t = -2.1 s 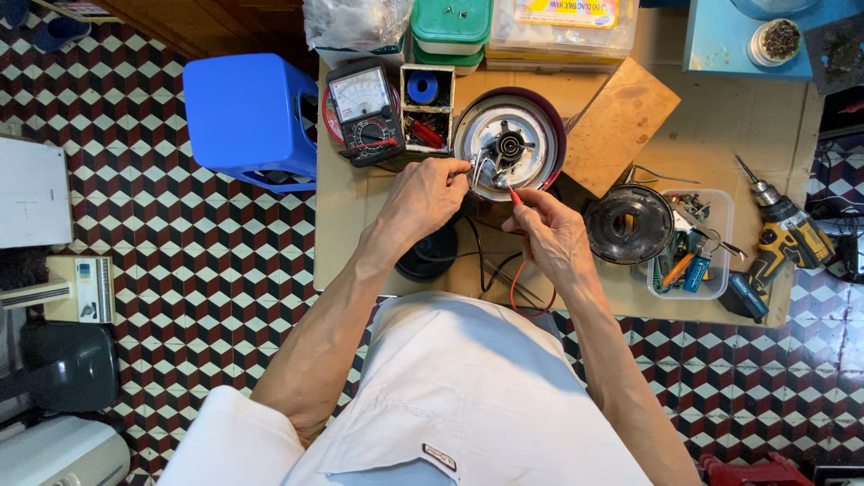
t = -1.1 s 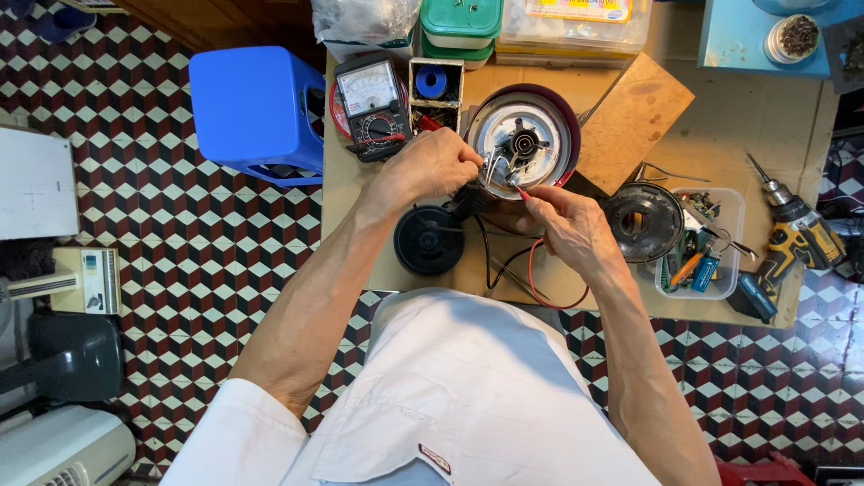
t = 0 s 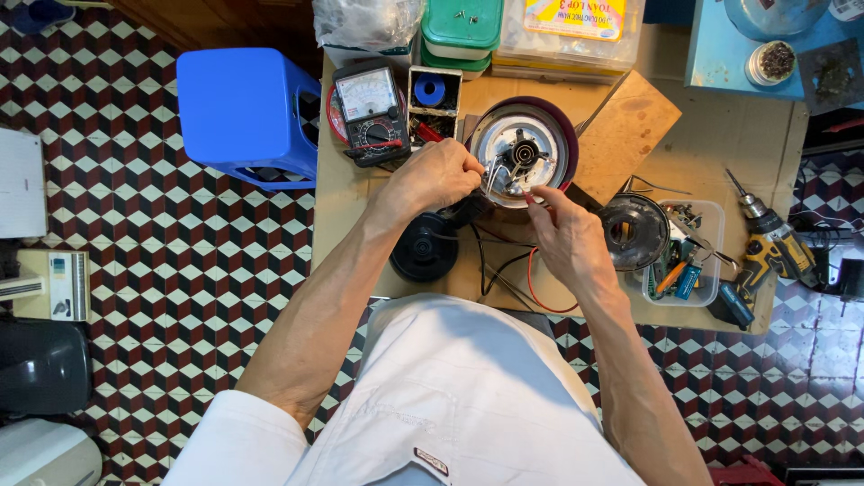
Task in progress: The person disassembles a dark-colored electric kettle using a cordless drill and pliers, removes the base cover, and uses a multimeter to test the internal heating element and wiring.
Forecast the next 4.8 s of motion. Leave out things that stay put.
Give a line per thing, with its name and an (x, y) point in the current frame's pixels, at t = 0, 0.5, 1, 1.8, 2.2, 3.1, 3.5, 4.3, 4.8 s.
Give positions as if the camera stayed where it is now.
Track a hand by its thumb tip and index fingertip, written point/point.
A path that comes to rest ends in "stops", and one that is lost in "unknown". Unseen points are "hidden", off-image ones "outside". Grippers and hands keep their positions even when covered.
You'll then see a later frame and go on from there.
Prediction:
red multimeter probe: (535, 204) (570, 205) (552, 209) (620, 239) (579, 228) (577, 208) (568, 213) (571, 211) (572, 207)
black multimeter probe: hidden hidden hidden hidden hidden hidden hidden (468, 189) (437, 211)
left hand: (472, 177)/(485, 174) (475, 176)/(484, 167) (475, 175)/(483, 165) (475, 173)/(484, 166) (475, 176)/(484, 167) (472, 177)/(481, 167) (474, 177)/(484, 167) (472, 174)/(486, 169) (429, 200)/(440, 159)
right hand: (533, 205)/(534, 190) (579, 193)/(569, 173) (554, 175)/(551, 147) (642, 213)/(634, 187) (594, 216)/(612, 196) (549, 194)/(558, 189) stops

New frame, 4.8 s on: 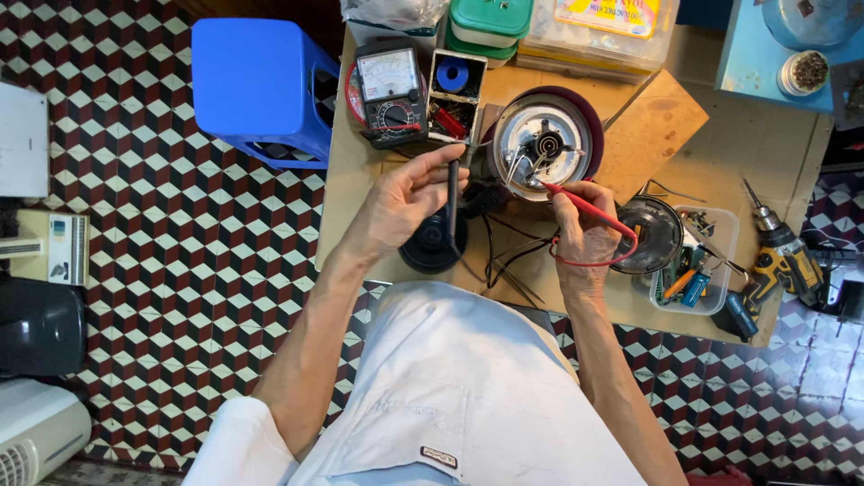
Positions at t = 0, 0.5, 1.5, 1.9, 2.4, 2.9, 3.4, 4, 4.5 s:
dark maroon electric kettle: (544, 146) (544, 146) (544, 146) (544, 146) (544, 146) (544, 146) (544, 146) (552, 153) (559, 165)
red multimeter probe: (587, 208) (590, 207) (556, 199) (552, 197) (558, 201) (558, 201) (558, 199) (565, 196) (606, 221)
black multimeter probe: (452, 200) (379, 128) (464, 167) (469, 171) (469, 170) (472, 172) (478, 171) (492, 184) (529, 208)
left hand: (445, 188)/(460, 148) (421, 144)/(431, 131) (490, 168)/(490, 158) (495, 170)/(495, 161) (495, 169)/(494, 159) (494, 172)/(494, 160) (499, 175)/(494, 164) (514, 185)/(510, 170) (547, 202)/(548, 182)
right hand: (560, 196)/(568, 189) (561, 196)/(570, 188) (530, 184)/(539, 174) (527, 183)/(534, 173) (532, 191)/(538, 181) (532, 189)/(537, 178) (532, 186)/(542, 174) (548, 182)/(561, 168) (587, 202)/(598, 190)

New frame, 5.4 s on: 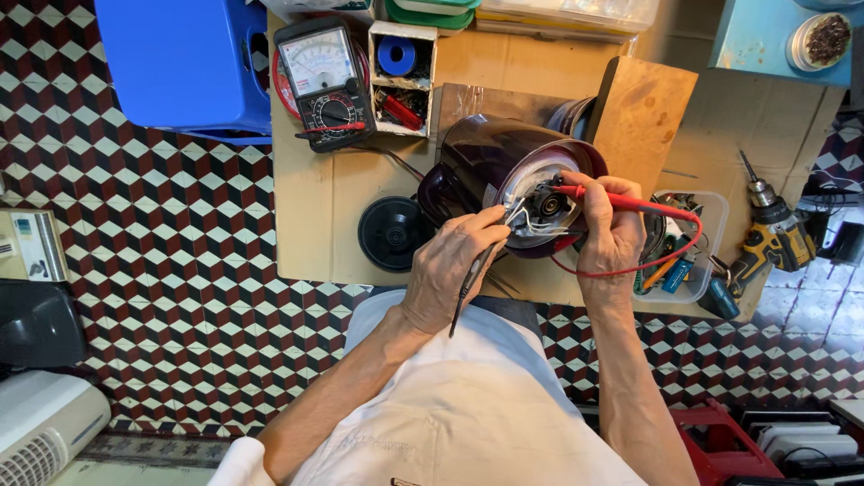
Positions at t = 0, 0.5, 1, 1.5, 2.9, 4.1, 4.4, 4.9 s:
red multimeter probe: (621, 201) (617, 200) (619, 204) (616, 206) (612, 199) (598, 194) stops
black multimeter probe: (475, 267) (476, 259) (472, 264) (470, 266) (468, 261) (411, 147) (398, 142) (356, 258)
left hand: (500, 247)/(499, 228) (502, 246)/(500, 228) (503, 247)/(500, 229) (504, 249)/(501, 231) (489, 251)/(482, 235) (422, 164)/(424, 157) (412, 154)/(414, 151) (397, 240)/(402, 207)
right hand: (598, 186)/(589, 186) (580, 193)/(574, 195) (580, 197)/(575, 196) (579, 198)/(576, 201) (572, 192)/(581, 195) (557, 190)/(566, 194) stops

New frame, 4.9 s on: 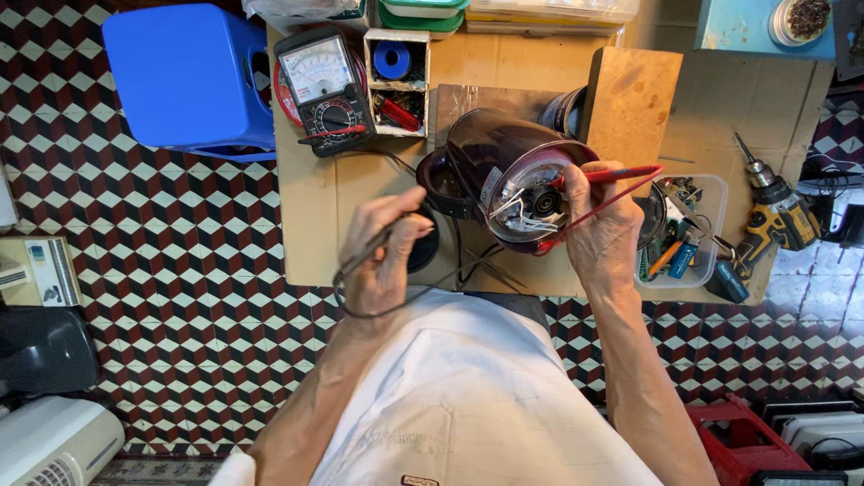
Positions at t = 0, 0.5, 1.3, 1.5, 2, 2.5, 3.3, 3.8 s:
dark maroon electric kettle: (513, 175) (516, 177) (514, 178) (515, 180) (519, 176) (522, 173) (538, 166) (534, 162)
red multimeter probe: (610, 174) (615, 169) (612, 173) (614, 175) (614, 176) (602, 186) (614, 197) (612, 203)
black multimeter probe: (371, 246) (440, 230) (452, 221) (456, 223) (457, 218) (467, 234) (455, 193) (454, 213)
left hand: (410, 226)/(413, 195) (479, 212)/(475, 190) (493, 215)/(489, 195) (495, 215)/(490, 194) (497, 213)/(492, 193) (501, 218)/(495, 198) (494, 182)/(489, 168) (492, 195)/(490, 181)
right hand: (569, 171)/(576, 174) (571, 166)/(571, 172) (569, 170)/(569, 174) (568, 172)/(572, 174) (568, 172)/(570, 176) (562, 181)/(569, 175) (583, 187)/(582, 182) (579, 190)/(576, 188)

